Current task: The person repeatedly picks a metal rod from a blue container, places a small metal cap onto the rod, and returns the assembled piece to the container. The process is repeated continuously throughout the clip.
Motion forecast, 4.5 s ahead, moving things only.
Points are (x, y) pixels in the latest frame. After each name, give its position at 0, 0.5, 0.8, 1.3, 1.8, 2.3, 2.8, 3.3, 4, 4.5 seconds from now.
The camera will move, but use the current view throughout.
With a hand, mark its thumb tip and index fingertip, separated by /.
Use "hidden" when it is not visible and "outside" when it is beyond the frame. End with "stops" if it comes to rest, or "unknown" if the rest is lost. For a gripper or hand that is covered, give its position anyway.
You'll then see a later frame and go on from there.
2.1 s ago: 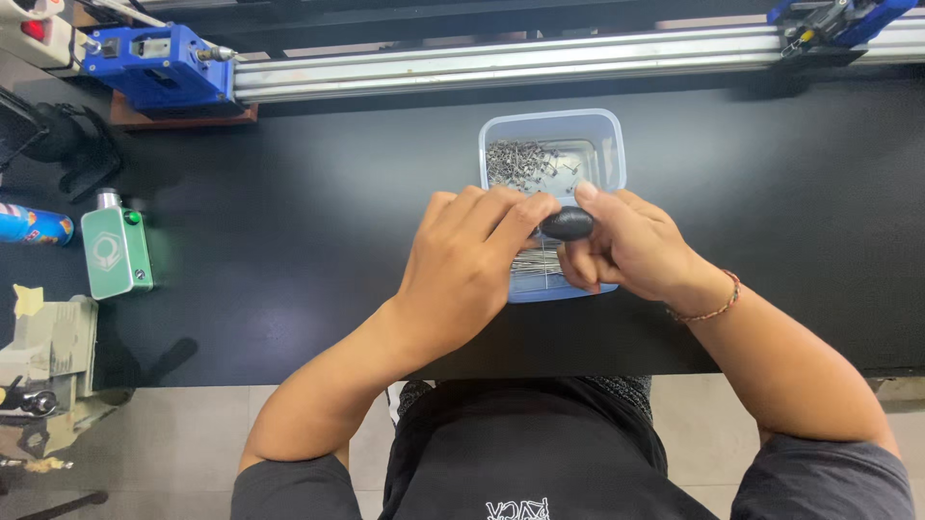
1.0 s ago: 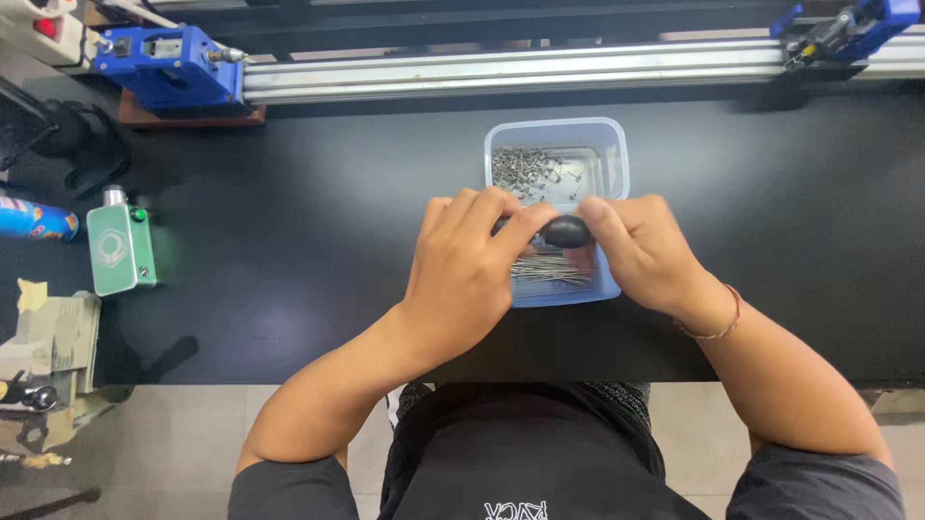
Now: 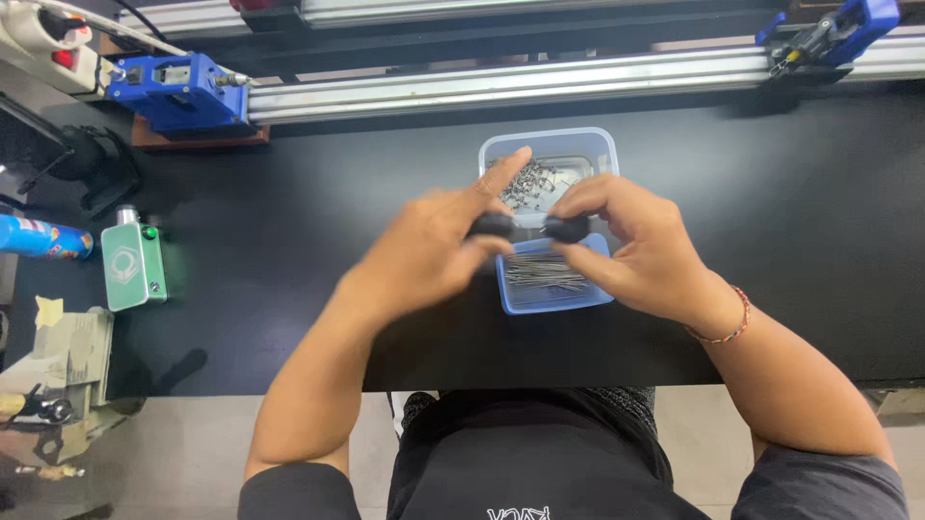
black coiling tool handle with metal pin: (488, 225) (470, 199) (479, 216) (502, 275) (505, 267) (502, 231) (503, 231) (510, 232) (492, 231) (494, 232)
thin metal rod: hidden hidden hidden (550, 244) (554, 232) (544, 231) (535, 231) (525, 230) (534, 249) (534, 252)
left hand: (511, 247)/(510, 204) (486, 218)/(493, 155) (498, 234)/(509, 173) (531, 310)/(540, 271) (531, 294)/(553, 263) (516, 240)/(528, 208) (512, 235)/(524, 203) (518, 239)/(530, 210) (517, 234)/(536, 209) (493, 240)/(539, 216)
right hand: (554, 248)/(560, 219) (566, 267)/(564, 272) (564, 265)/(564, 265) (573, 253)/(551, 263) (567, 235)/(549, 245) (580, 252)/(568, 228) (577, 229)/(579, 211) (571, 237)/(554, 216) (578, 194)/(568, 284) (574, 204)/(578, 294)

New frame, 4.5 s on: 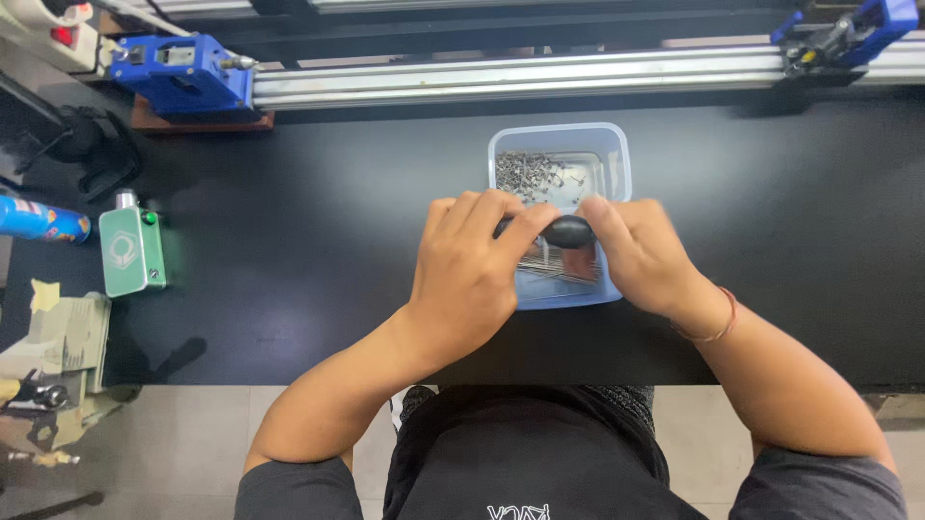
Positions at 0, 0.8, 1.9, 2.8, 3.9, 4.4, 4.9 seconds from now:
black coiling tool handle with metal pin: (506, 227) (525, 228) (469, 178) (513, 268) (518, 220) (524, 229) (505, 225)
thin metal rod: (545, 248) (542, 227) hidden hidden hidden hidden hidden
thin metal rod: hidden hidden hidden hidden hidden (537, 228) (547, 244)
left hand: (504, 235)/(553, 212) (524, 228)/(547, 181) (465, 187)/(500, 177) (549, 295)/(552, 259) (528, 226)/(538, 197) (531, 236)/(544, 205) (533, 233)/(553, 204)
right hand: (586, 201)/(587, 292) (568, 243)/(573, 211) (560, 233)/(562, 239) (586, 253)/(567, 265) (589, 223)/(583, 195) (587, 229)/(555, 231) (590, 188)/(578, 283)

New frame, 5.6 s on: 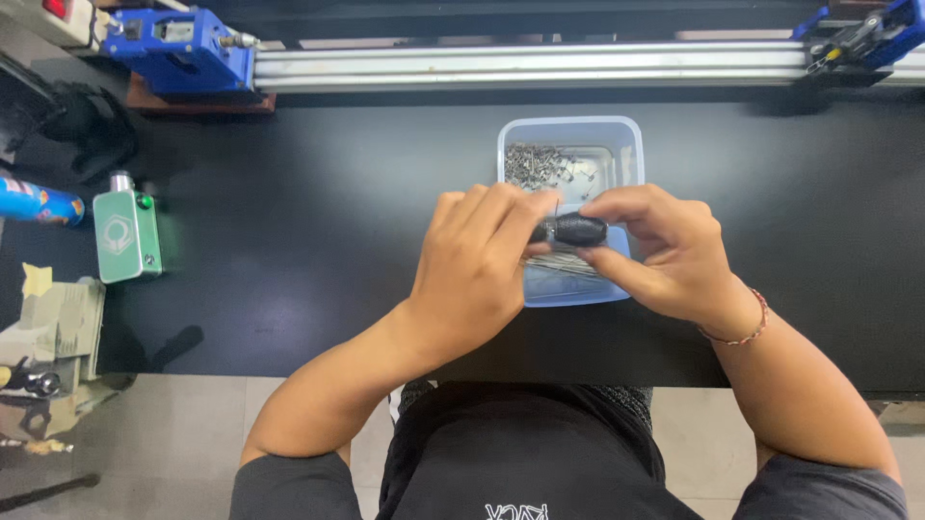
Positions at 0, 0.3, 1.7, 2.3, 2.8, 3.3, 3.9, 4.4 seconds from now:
black coiling tool handle with metal pin: (539, 231) (518, 226) (521, 227) (503, 192) (524, 263) (532, 261) (530, 224) (533, 231)
black oval coiling tool cap: (580, 230) (583, 232) (605, 231) hidden hidden hidden (604, 224) (575, 231)
thin metal rod: (555, 220) (556, 243) hidden hidden hidden hidden hidden hidden
thin metal rod: hidden hidden hidden hidden hidden hidden (545, 189) (548, 227)
left hand: (524, 223)/(550, 213) (536, 229)/(573, 216) (546, 250)/(552, 167) (506, 202)/(521, 154) (548, 275)/(555, 245) (565, 291)/(578, 258) (543, 234)/(557, 205) (544, 238)/(556, 207)
right hand: (581, 257)/(592, 208) (602, 199)/(612, 293) (580, 236)/(570, 215) (577, 267)/(588, 271) (598, 248)/(593, 259) (590, 244)/(577, 262) (613, 248)/(603, 217) (591, 244)/(576, 221)

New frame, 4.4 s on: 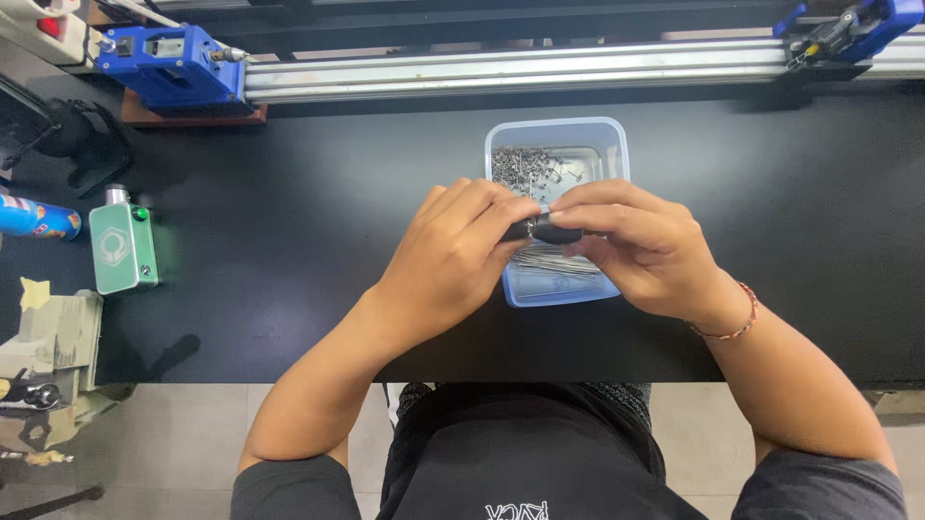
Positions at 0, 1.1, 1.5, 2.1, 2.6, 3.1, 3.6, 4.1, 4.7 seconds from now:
black coiling tool handle with metal pin: (516, 230) (519, 232) (521, 232) (523, 237) (523, 230) (469, 180) (505, 263) (516, 259) (511, 224)
thin metal rod: (530, 225) (544, 253) (541, 238) (539, 242) (538, 231) hidden hidden hidden hidden
left hand: (527, 236)/(537, 205) (534, 232)/(553, 197) (523, 230)/(540, 177) (521, 231)/(545, 177) (483, 209)/(537, 168) (484, 195)/(483, 128) (531, 281)/(540, 252) (542, 289)/(551, 260) (522, 229)/(529, 201)
right hand: (574, 241)/(558, 219) (583, 196)/(604, 293) (570, 230)/(582, 241) (580, 207)/(610, 293) (556, 254)/(567, 216) (550, 279)/(579, 270) (569, 255)/(555, 261) (567, 246)/(554, 258) (579, 236)/(573, 186)

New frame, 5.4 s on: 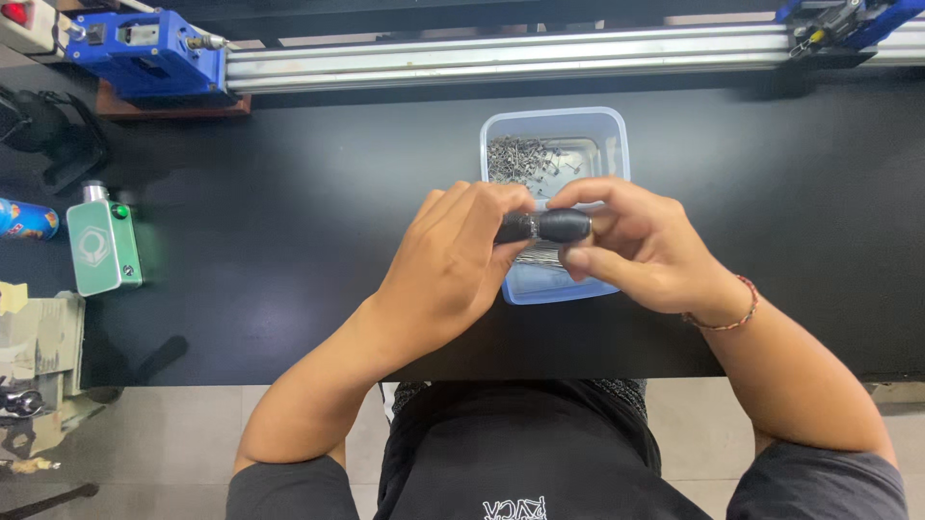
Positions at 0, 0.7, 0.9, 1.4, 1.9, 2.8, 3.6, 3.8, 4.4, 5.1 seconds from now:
black coiling tool handle with metal pin: (513, 227) (523, 232) (503, 228) (503, 229) (533, 233) (503, 237) (458, 172) (475, 193) (486, 236) (461, 242)
black oval coiling tool cap: (564, 225) (570, 231) (569, 230) (572, 231) (575, 231) (605, 225) hidden hidden hidden hidden
left hand: (526, 240)/(536, 202) (522, 229)/(533, 162) (517, 233)/(552, 213) (525, 229)/(555, 213) (531, 232)/(554, 190) (531, 258)/(538, 176) (459, 174)/(471, 131) (485, 203)/(494, 149) (496, 243)/(516, 197) (487, 270)/(482, 229)
right hand: (568, 251)/(544, 212) (582, 209)/(594, 273) (582, 194)/(596, 292) (579, 193)/(633, 275) (590, 193)/(592, 288) (583, 232)/(586, 213) (548, 233)/(557, 238) (598, 264)/(588, 275) (572, 257)/(580, 260) (564, 263)/(577, 263)

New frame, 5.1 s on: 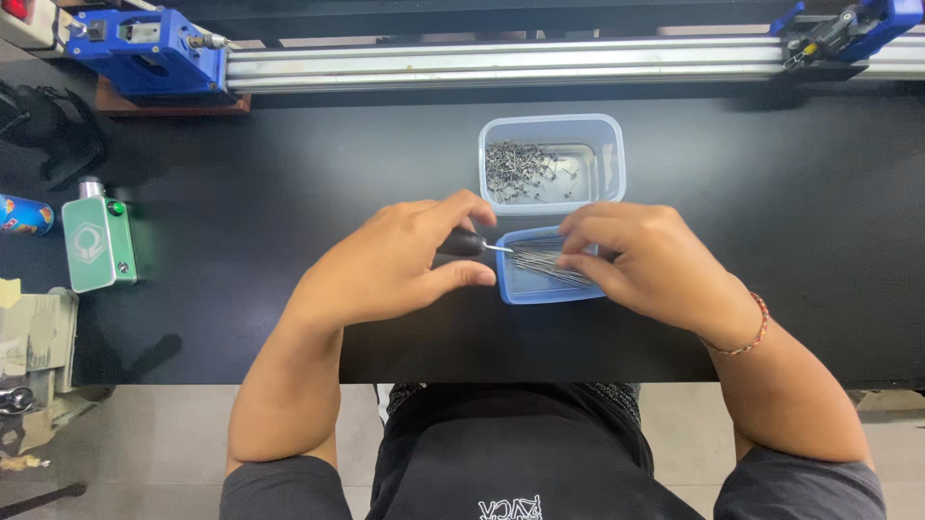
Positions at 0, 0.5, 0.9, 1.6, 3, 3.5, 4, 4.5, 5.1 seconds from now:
black coiling tool handle with metal pin: (461, 243) (516, 274) (517, 269) (512, 234) (496, 205) (494, 214) (495, 210) (498, 212) (511, 220)
black oval coiling tool cap: hidden hidden hidden (583, 226) (541, 284) (581, 231) (577, 275) (568, 289) (587, 215)
thin metal rod: hidden (583, 222) (575, 220) (522, 192) (512, 170) (509, 177) hidden hidden (526, 180)
left hand: (487, 271)/(482, 230) (532, 299)/(543, 280) (535, 290)/(546, 264) (517, 245)/(528, 223) (510, 214)/(520, 188) (506, 223)/(513, 196) (504, 219)/(514, 192) (505, 222)/(515, 196) (520, 229)/(528, 199)
right hand: (563, 265)/(576, 266) (568, 254)/(566, 263) (558, 254)/(556, 258) (586, 248)/(581, 203) (556, 290)/(526, 294) (577, 253)/(570, 213) (576, 278)/(553, 281) (560, 290)/(546, 294) (604, 225)/(591, 210)

